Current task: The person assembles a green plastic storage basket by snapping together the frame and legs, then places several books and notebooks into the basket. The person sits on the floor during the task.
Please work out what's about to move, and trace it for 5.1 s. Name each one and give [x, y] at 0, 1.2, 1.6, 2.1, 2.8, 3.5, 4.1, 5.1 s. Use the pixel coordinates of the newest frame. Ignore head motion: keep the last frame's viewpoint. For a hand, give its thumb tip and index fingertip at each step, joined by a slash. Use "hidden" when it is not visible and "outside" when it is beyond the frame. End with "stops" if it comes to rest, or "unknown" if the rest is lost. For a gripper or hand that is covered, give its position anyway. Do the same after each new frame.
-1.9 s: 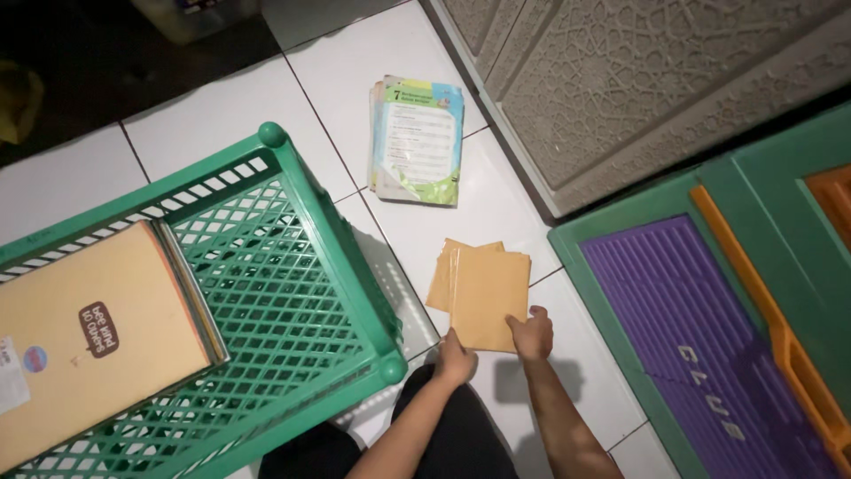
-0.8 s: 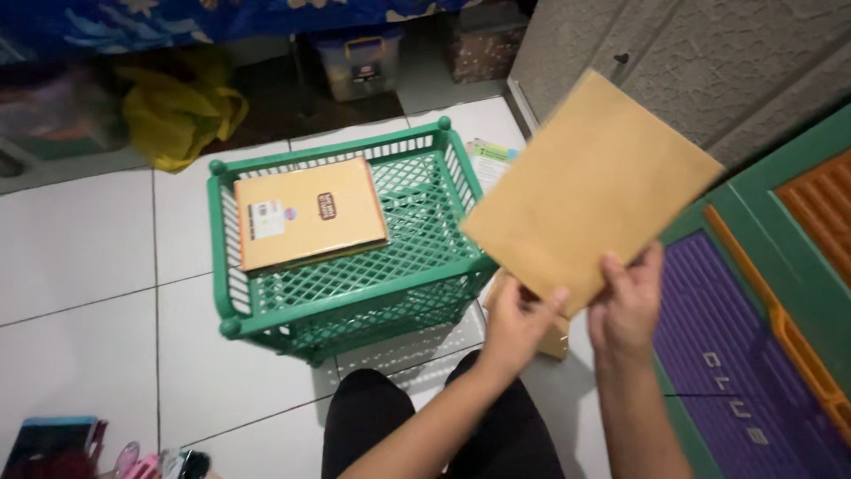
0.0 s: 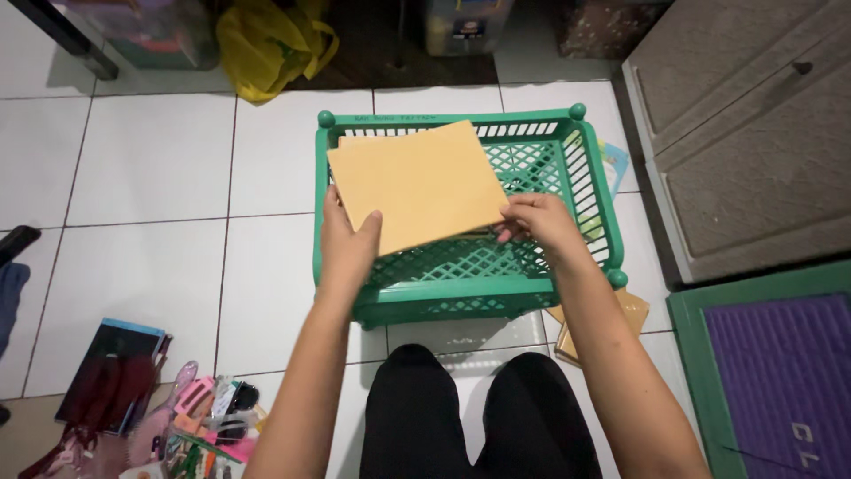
brown paper-covered notebook: [617, 319] [617, 319] [617, 319] [601, 328] [631, 344] [624, 232] [427, 175] [416, 174]
left hand: [377, 214]/[346, 185] [432, 236]/[436, 202] [571, 361]/[583, 356] [574, 355]/[565, 329] [597, 371]/[593, 352] [610, 315]/[611, 308] [462, 234]/[468, 220] [456, 232]/[442, 208]
right hand: [505, 207]/[497, 212] [534, 207]/[529, 212] [686, 282]/[679, 282] [621, 360]/[632, 358] [669, 365]/[668, 364] [724, 212]/[713, 200] [442, 130]/[440, 125] [485, 237]/[493, 217]

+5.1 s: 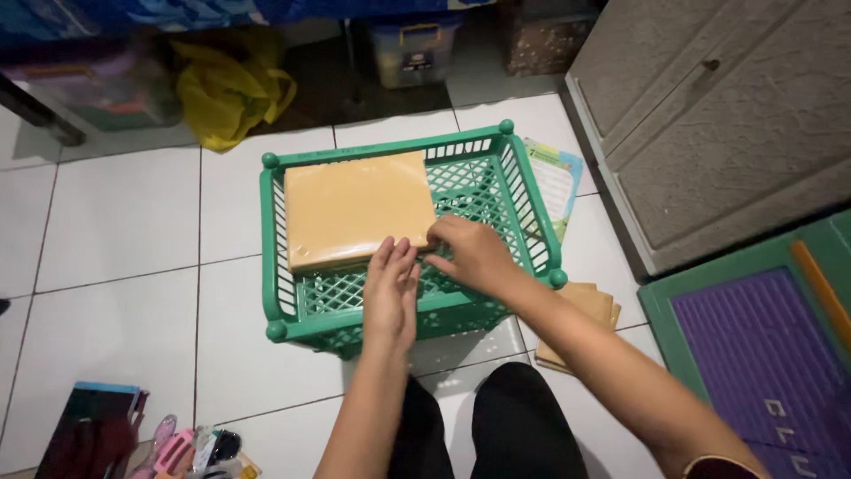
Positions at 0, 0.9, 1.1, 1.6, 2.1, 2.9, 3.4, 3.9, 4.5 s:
brown paper-covered notebook: [580, 317] [571, 330] [568, 334] [602, 337] [636, 219] [368, 205] [362, 204] stops
left hand: [402, 258]/[391, 237] [551, 372]/[544, 356] [546, 365]/[538, 352] [556, 367]/[555, 354] [577, 355]/[580, 318] [316, 235]/[302, 224] [378, 249]/[351, 205] [465, 304]/[472, 276] [549, 360]/[545, 345]
right hand: [428, 260]/[433, 240] [590, 350]/[607, 344] [582, 348]/[606, 345] [641, 346]/[641, 345] [672, 279]/[695, 262] [440, 211]/[448, 209] [428, 219]/[443, 219] [606, 265]/[613, 258] [597, 351]/[614, 350]

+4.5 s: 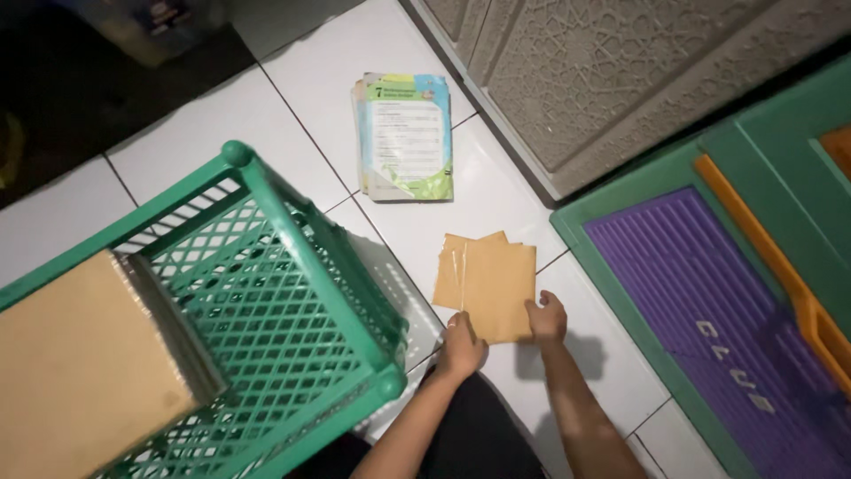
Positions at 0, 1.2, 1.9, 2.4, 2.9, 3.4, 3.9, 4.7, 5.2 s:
brown paper-covered notebook: [500, 291] [453, 404] [85, 355] [60, 368] [48, 383] [53, 370] [53, 370] [53, 370] hidden
brown paper-covered notebook: hidden [486, 340] [486, 340] [486, 340] [486, 340] [492, 287] [491, 296] [293, 346] [128, 316]
left hand: [477, 338]/[470, 320] [270, 468]/[275, 424] outside [137, 445]/[66, 387] [134, 458]/[45, 381] [493, 362]/[491, 342] [484, 337]/[473, 328] [82, 477]/[70, 427] outside
right hand: [526, 297]/[544, 286] [568, 400]/[565, 312] [216, 303]/[229, 284] [183, 341]/[213, 320] [564, 279]/[576, 272] [522, 295]/[532, 285] [515, 290]/[522, 282] [391, 378]/[374, 332] [225, 309]/[241, 323]

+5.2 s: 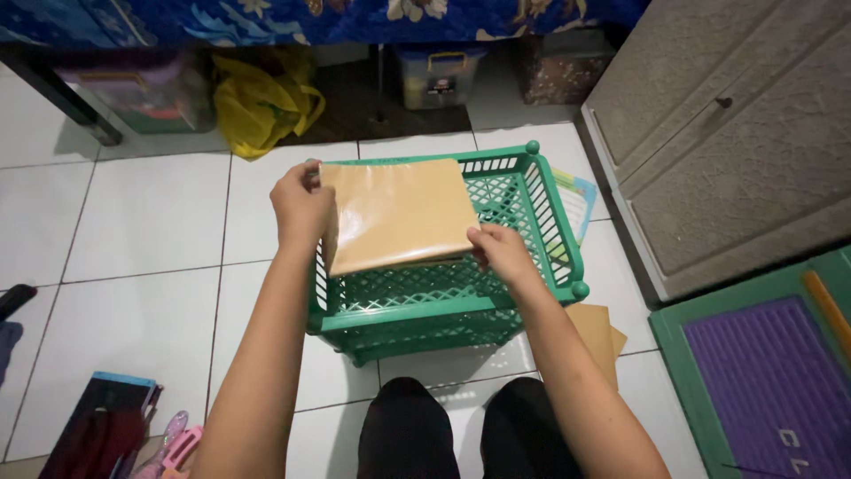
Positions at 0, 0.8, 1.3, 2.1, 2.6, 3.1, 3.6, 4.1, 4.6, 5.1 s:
brown paper-covered notebook: [399, 216] [395, 212] [372, 214] [372, 214] [372, 214] [372, 214] hidden hidden hidden hidden
brown paper-covered notebook: [592, 339] [592, 339] [592, 339] [570, 349] [708, 319] [484, 194] [399, 206] [400, 206] [362, 224] [362, 224]
left hand: [324, 190]/[317, 165] [392, 225]/[351, 189] [451, 261]/[442, 230] [569, 367]/[576, 364] [579, 400]/[577, 385] [448, 268]/[442, 250] [365, 243]/[332, 235] [371, 242]/[339, 223] [559, 387]/[561, 370] [552, 375]/[543, 373]
right hand: [471, 231]/[469, 246] [457, 235]/[473, 252] [652, 311]/[654, 315] [584, 348]/[597, 345] [717, 347]/[760, 326] [559, 231]/[568, 215] [467, 225]/[475, 215] [483, 225]/[490, 212] [628, 342]/[638, 337] [579, 342]/[594, 319]

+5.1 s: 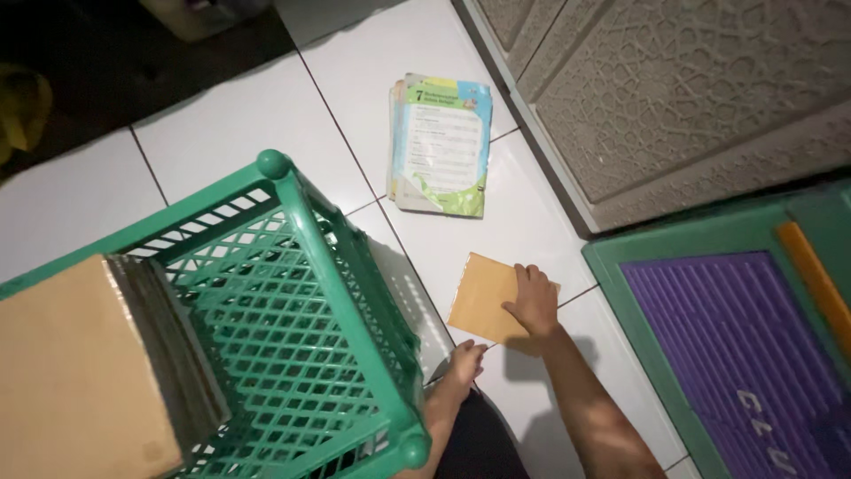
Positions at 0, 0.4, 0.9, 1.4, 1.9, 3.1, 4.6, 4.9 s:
brown paper-covered notebook: [499, 301] [514, 332] outside [83, 362] [103, 341] outside stops
green plastic tiered basket: [213, 346] [213, 346] [213, 346] [213, 346] [213, 346] [175, 365] [38, 212] [38, 212]
left hand: [487, 343]/[479, 338] [494, 346]/[489, 339] outside/[422, 412] outside outside outside outside [309, 248]/[295, 216]
right hand: [505, 307]/[519, 270] [537, 322]/[541, 316] outside/[664, 431] [205, 363]/[233, 311] [225, 325]/[265, 314] [339, 250]/[335, 201] [460, 338]/[466, 336] [470, 227]/[480, 224]

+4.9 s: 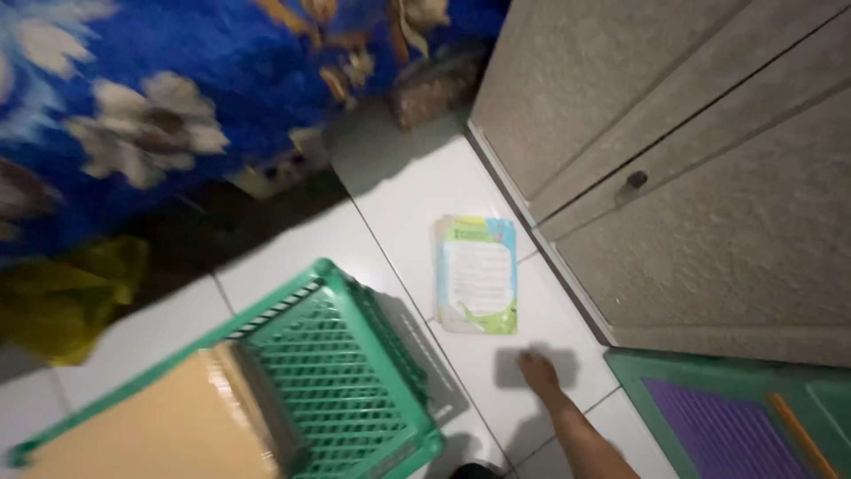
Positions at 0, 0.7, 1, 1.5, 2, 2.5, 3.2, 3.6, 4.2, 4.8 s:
green and blue textbook: [477, 274] [480, 310] [495, 386] [492, 403] [489, 405] outside [328, 428] [334, 365] stops
yellow and blue textbook: hidden hidden [496, 324] [507, 362] [507, 362] [507, 362] [507, 362] [507, 362] [507, 362] [498, 376]
left hand: [398, 415]/[383, 386] [453, 348]/[437, 336] [455, 415]/[443, 399] [463, 455]/[450, 432] [451, 469]/[444, 452] outside [281, 445]/[270, 432] outside/[292, 478] [343, 476]/[322, 466] [488, 453]/[473, 423]
right hand: [510, 354]/[516, 348] [490, 330]/[518, 321] [501, 402]/[533, 388] [511, 396]/[534, 386] [524, 396]/[527, 374] outside/[514, 477] [369, 400]/[367, 400] [404, 435]/[400, 431] [370, 470]/[361, 452] [522, 398]/[540, 388]

